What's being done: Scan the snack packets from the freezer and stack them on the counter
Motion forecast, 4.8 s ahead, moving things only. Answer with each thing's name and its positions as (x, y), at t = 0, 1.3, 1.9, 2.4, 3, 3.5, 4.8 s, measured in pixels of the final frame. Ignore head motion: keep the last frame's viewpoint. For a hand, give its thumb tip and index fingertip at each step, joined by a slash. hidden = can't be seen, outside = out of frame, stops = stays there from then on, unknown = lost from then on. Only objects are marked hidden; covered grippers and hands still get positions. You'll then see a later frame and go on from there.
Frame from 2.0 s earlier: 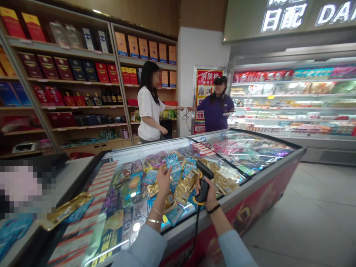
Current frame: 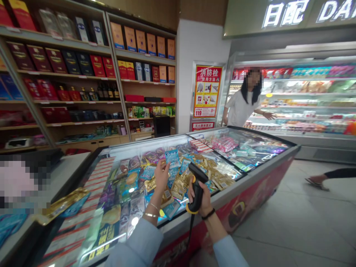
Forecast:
black and yellow barcode scanner: (197, 187) (189, 187) (133, 209) (132, 211) (139, 203) (198, 171) (210, 179)
blue snack packet: (171, 157) (124, 179) (64, 208) stops
left hand: (170, 162)/(167, 162) (123, 182)/(119, 182) (53, 211)/(48, 210) (55, 211)/(33, 217) (76, 190)/(59, 191) (155, 160)/(150, 156) (182, 171)/(180, 172)
right hand: (198, 181)/(191, 182) (189, 185)/(184, 184) (132, 202)/(129, 210) (131, 202)/(128, 213) (138, 194)/(136, 205) (197, 168)/(193, 168) (211, 175)/(206, 176)

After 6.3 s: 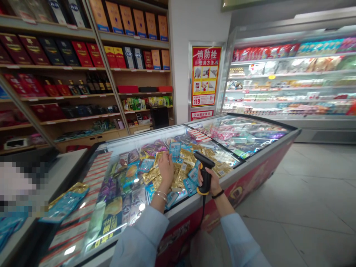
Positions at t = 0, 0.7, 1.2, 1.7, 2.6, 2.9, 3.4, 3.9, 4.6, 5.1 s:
black and yellow barcode scanner: (205, 172) (212, 167) (206, 160) (128, 193) (122, 201) (121, 201) (120, 203) (120, 202) (146, 184) (183, 173)
blue snack packet: (175, 150) (174, 155) (119, 154) (58, 202) (66, 207) (69, 205) (69, 209) (72, 216) (63, 225) (63, 225)
left hand: (170, 155)/(171, 155) (168, 156)/(165, 152) (110, 157)/(105, 152) (44, 203)/(47, 202) (47, 213)/(35, 217) (48, 213)/(36, 216) (50, 212)/(34, 216) (51, 211)/(36, 216) (92, 180)/(85, 178) (147, 167)/(146, 163)
right hand: (205, 167)/(200, 168) (214, 163)/(208, 163) (207, 157)/(202, 158) (127, 186)/(124, 193) (120, 192)/(116, 200) (119, 192)/(115, 201) (118, 194)/(114, 204) (118, 191)/(114, 202) (144, 178)/(141, 183) (183, 169)/(179, 170)

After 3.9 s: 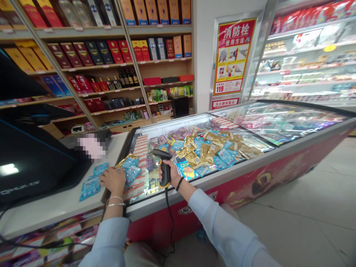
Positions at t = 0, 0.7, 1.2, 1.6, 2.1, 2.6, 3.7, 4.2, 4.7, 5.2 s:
black and yellow barcode scanner: (165, 166) (184, 155) (214, 149) (216, 152) (215, 150) (216, 152) (222, 143) (229, 145) (229, 146) (229, 150)
gold snack packet: hidden (186, 151) (186, 151) (186, 151) (186, 149) (189, 146) (185, 131) stops
left hand: (120, 168)/(112, 170) (144, 150)/(138, 148) (181, 144)/(179, 142) (184, 151)/(180, 147) (182, 151)/(173, 151) (185, 152)/(180, 149) (182, 134)/(175, 127) (180, 133)/(168, 128) stops
right hand: (163, 159)/(160, 166) (182, 150)/(180, 154) (215, 146)/(211, 147) (216, 148)/(211, 149) (216, 148)/(211, 149) (215, 149)/(211, 150) (217, 141)/(215, 144) (224, 144)/(222, 146) (224, 146)/(223, 148) (225, 147)/(223, 150)

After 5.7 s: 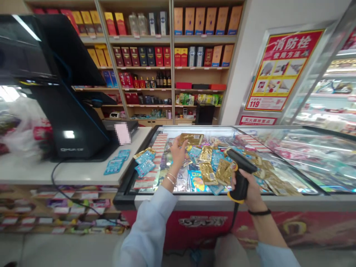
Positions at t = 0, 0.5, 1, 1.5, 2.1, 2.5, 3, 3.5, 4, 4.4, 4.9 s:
black and yellow barcode scanner: (241, 173) (189, 173) (179, 176) (177, 179) (179, 176) (213, 172) (258, 175) stops
gold snack packet: (191, 139) (140, 156) (143, 161) (143, 162) (142, 161) (139, 163) stops
gold snack packet: (206, 154) (206, 154) (206, 154) (206, 154) (206, 154) (206, 154) (206, 154) (207, 153) (207, 152) (210, 154) (205, 143)
left hand: (186, 140)/(183, 137) (135, 157)/(129, 151) (137, 163)/(135, 161) (139, 162)/(135, 161) (140, 160)/(138, 157) (164, 148)/(162, 145) (205, 153)/(205, 150) (203, 153)/(201, 152) (203, 159)/(203, 151) (207, 159)/(204, 151) (205, 147)/(201, 147)
right hand: (239, 170)/(234, 171) (184, 169)/(183, 171) (176, 171)/(174, 177) (175, 172)/(172, 175) (177, 171)/(174, 174) (212, 165)/(208, 169) (261, 169)/(253, 168) (256, 170)/(247, 168) stops

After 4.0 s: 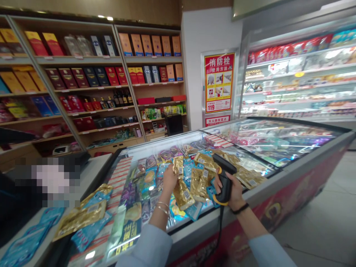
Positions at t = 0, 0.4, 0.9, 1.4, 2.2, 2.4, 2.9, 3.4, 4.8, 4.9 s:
black and yellow barcode scanner: (225, 177) (225, 179) (225, 180) (219, 184) (223, 181) (222, 182) (220, 181) (216, 179) (196, 160) (193, 162)
gold snack packet: (178, 166) (182, 168) (172, 158) (170, 157) (166, 157) (167, 156) (168, 157) (167, 157) (165, 157) (156, 158)
left hand: (176, 176)/(174, 167) (180, 175)/(176, 167) (173, 162)/(170, 163) (177, 162)/(175, 162) (174, 160)/(173, 164) (175, 159)/(174, 163) (174, 161)/(175, 164) (175, 161)/(174, 163) (171, 160)/(169, 163) (162, 160)/(160, 162)
right hand: (225, 174)/(218, 174) (225, 174)/(218, 174) (225, 174)/(218, 174) (213, 180)/(212, 184) (214, 176)/(216, 182) (213, 178)/(215, 183) (211, 176)/(210, 180) (210, 173)/(209, 177) (194, 157)/(191, 161) (191, 157)/(189, 162)

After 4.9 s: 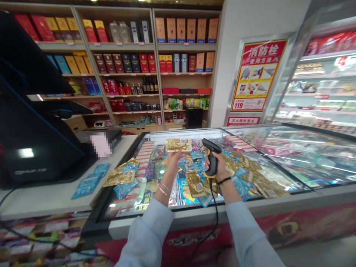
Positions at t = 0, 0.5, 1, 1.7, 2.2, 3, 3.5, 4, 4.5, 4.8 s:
black and yellow barcode scanner: (212, 156) (179, 166) (162, 179) (187, 161) (210, 156) (208, 160) stops
gold snack packet: (179, 145) (123, 166) (123, 176) (121, 177) stops
blue snack packet: hidden (162, 167) (162, 167) (162, 167) (180, 159) (187, 145) (189, 146) (183, 145) (180, 144) (180, 144)
left hand: (184, 148)/(181, 149) (127, 167)/(126, 166) (121, 177)/(108, 176) (149, 155)/(144, 152) (180, 159)/(173, 157) (186, 150)/(183, 146) (187, 151)/(185, 148) (183, 150)/(180, 147) (179, 149)/(176, 146) (179, 149)/(176, 147)
right hand: (212, 151)/(208, 155) (174, 164)/(175, 167) (159, 175)/(159, 182) (184, 156)/(183, 163) (209, 151)/(207, 155) (205, 154)/(204, 158) (204, 156)/(203, 159) stops

